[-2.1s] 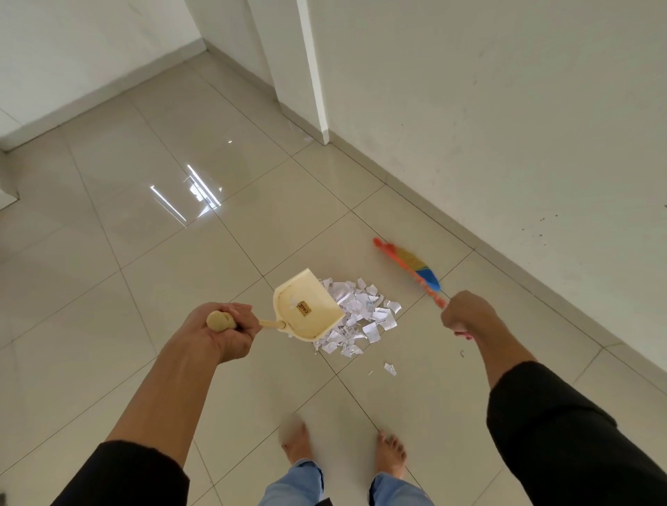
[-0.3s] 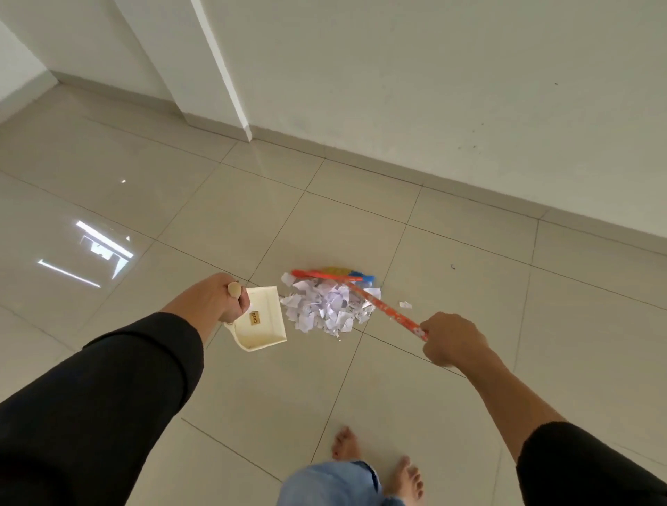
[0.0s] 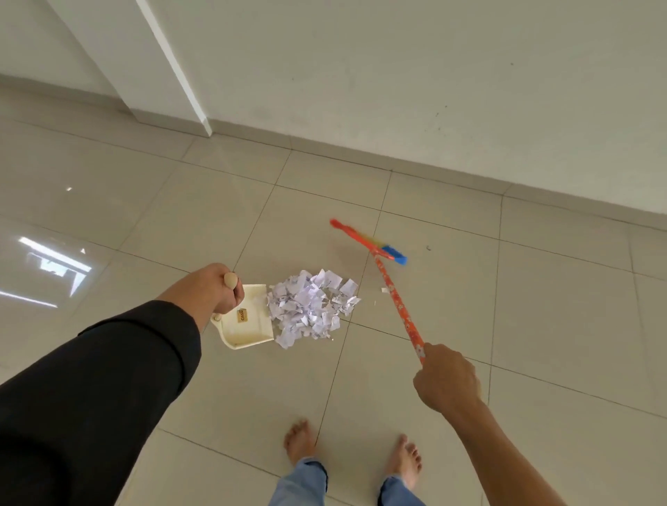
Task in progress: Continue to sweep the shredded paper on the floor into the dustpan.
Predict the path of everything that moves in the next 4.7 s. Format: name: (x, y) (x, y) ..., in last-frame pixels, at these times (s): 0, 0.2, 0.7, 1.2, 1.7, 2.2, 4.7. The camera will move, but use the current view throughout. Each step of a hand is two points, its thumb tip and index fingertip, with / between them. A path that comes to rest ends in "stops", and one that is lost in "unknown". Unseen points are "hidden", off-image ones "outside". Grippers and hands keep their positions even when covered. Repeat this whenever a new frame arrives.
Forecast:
cream long-handled dustpan: (243, 315) (237, 310) (220, 309) hidden hidden hidden hidden
orange broom with multicolored bristles: (382, 270) (372, 304) (298, 290) (290, 283) (260, 324) (230, 326) (237, 355)
pile of shredded white paper: (312, 306) (312, 306) (269, 304) (247, 310) (232, 314) (207, 327) (161, 422)
left hand: (219, 276)/(226, 275) (215, 263)/(221, 261) (194, 275)/(199, 265) unknown
right hand: (431, 369)/(424, 361) (406, 375)/(400, 375) (339, 359)/(338, 351) (343, 393)/(338, 383) (306, 417)/(300, 417) (284, 410)/(278, 401) (328, 433)/(325, 428)

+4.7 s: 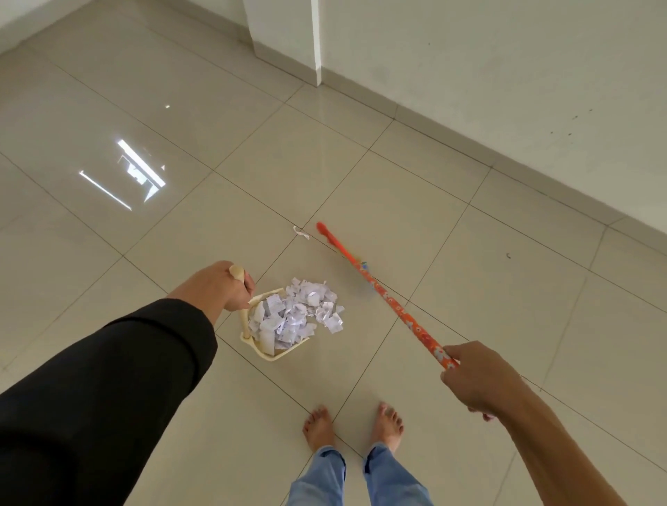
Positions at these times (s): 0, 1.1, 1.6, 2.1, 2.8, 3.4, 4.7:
cream long-handled dustpan: hidden hidden hidden (235, 407) (254, 423) (283, 415) (263, 413)
orange broom with multicolored bristles: (371, 281) (288, 357) (291, 367) (237, 308) (297, 297) (346, 288) (302, 398)
pile of shredded white paper: (294, 315) (260, 350) (260, 398) (241, 393) (259, 409) (289, 403) (265, 431)
right hand: (452, 374)/(443, 371) (366, 427)/(363, 431) (382, 407)/(378, 410) (313, 333)/(309, 336) (346, 320)/(340, 317) (425, 322)/(427, 316) (420, 439)/(405, 421)

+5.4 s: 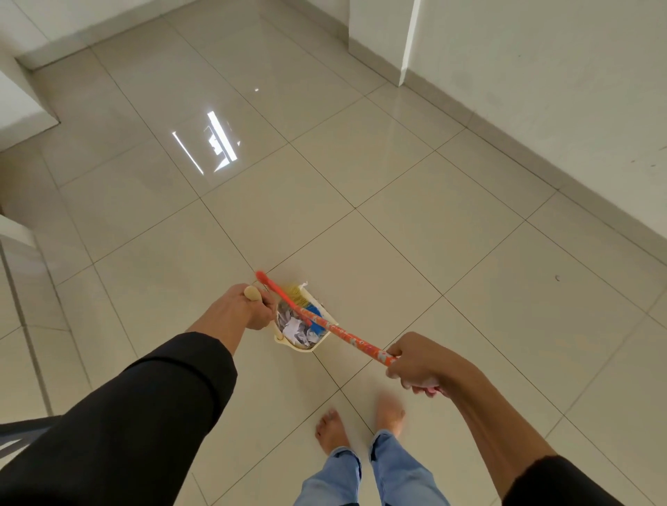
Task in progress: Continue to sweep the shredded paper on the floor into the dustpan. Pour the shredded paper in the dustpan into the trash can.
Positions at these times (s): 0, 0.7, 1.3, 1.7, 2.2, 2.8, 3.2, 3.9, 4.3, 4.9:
cream long-handled dustpan: (303, 327) (297, 343) (336, 340) (367, 352) (469, 418) outside outside hidden hidden hidden
orange broom with multicolored bristles: (321, 321) (326, 332) (387, 305) (451, 309) (613, 447) outside outside hidden hidden hidden
pile of shredded white paper: (299, 324) (303, 341) (340, 340) (372, 353) (476, 420) outside outside hidden hidden hidden
right hand: (396, 372)/(392, 371) (407, 359)/(407, 365) (471, 343)/(472, 348) (508, 373)/(503, 377) outside outside outside unknown

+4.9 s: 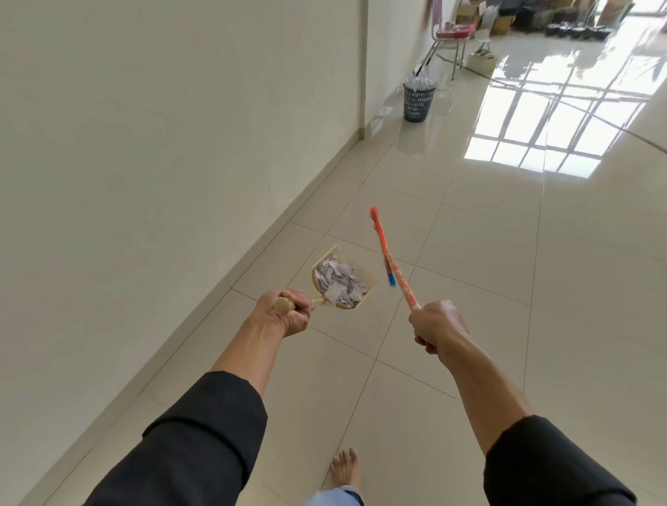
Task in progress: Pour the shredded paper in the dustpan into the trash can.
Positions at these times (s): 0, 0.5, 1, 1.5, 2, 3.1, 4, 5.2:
cream long-handled dustpan: (337, 283) (396, 151) (427, 81) (443, 35) outside (469, 9) (476, 9) outside
orange broom with multicolored bristles: (394, 268) (437, 144) (457, 75) (466, 31) outside outside (498, 5) (501, 3)
pile of shredded white paper: (340, 283) (376, 206) (402, 152) (417, 107) (423, 68) (419, 81) stops
left hand: (297, 298)/(304, 291) (368, 159)/(369, 152) (406, 87)/(406, 81) (426, 38)/(425, 35) outside/(444, 3) (464, 25)/(467, 21) (478, 24)/(475, 26) (485, 11)/(483, 12)
right hand: (419, 314)/(419, 322) (453, 172)/(452, 178) (471, 96)/(470, 101) (476, 51)/(474, 56) (492, 5)/(490, 7) (505, 14)/(503, 14) (512, 17)/(509, 21) (512, 13)/(511, 14)

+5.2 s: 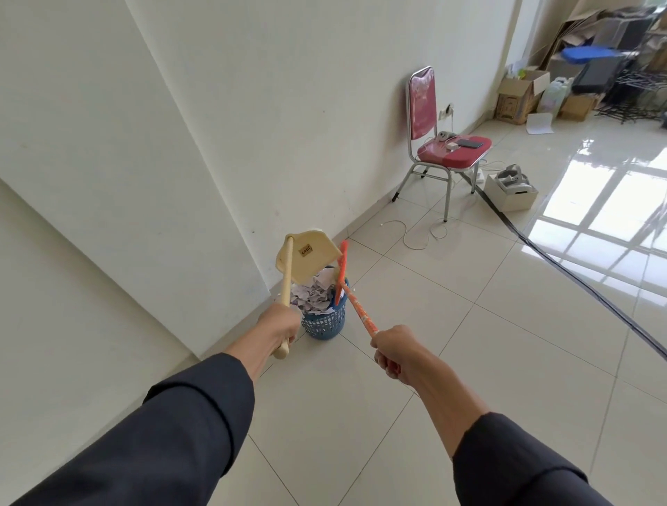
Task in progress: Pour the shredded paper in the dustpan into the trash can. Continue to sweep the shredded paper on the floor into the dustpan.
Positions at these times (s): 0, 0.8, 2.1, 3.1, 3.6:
cream long-handled dustpan: (303, 257) (254, 261) (286, 402) (434, 227) (415, 196)
orange broom with multicolored bristles: (351, 297) (314, 256) (341, 350) (437, 191) (404, 161)
left hand: (285, 326)/(284, 323) (231, 296)/(228, 292) (280, 375)/(278, 375) (415, 193)/(406, 209) (398, 194)/(398, 194)
right hand: (381, 348)/(378, 352) (360, 318)/(355, 324) (399, 360)/(397, 363) (483, 180)/(481, 186) (430, 156)/(430, 160)

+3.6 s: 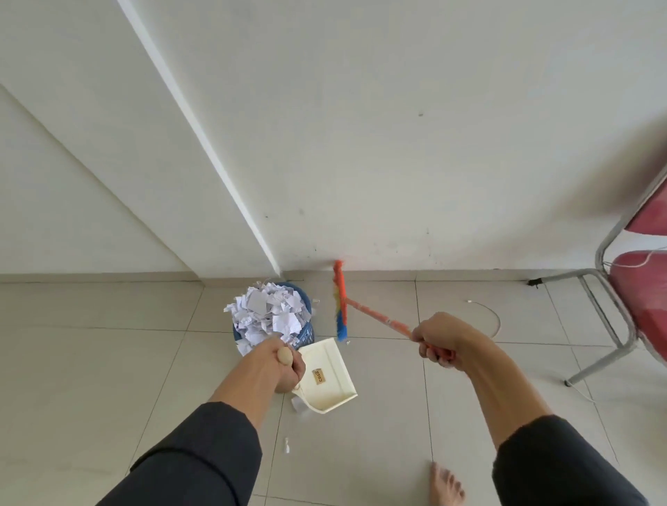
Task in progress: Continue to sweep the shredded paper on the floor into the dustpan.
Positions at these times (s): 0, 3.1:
cream long-handled dustpan: (320, 376) outside
orange broom with multicolored bristles: (362, 308) outside
left hand: (291, 349)/(294, 349) outside
right hand: (421, 341)/(417, 346) outside

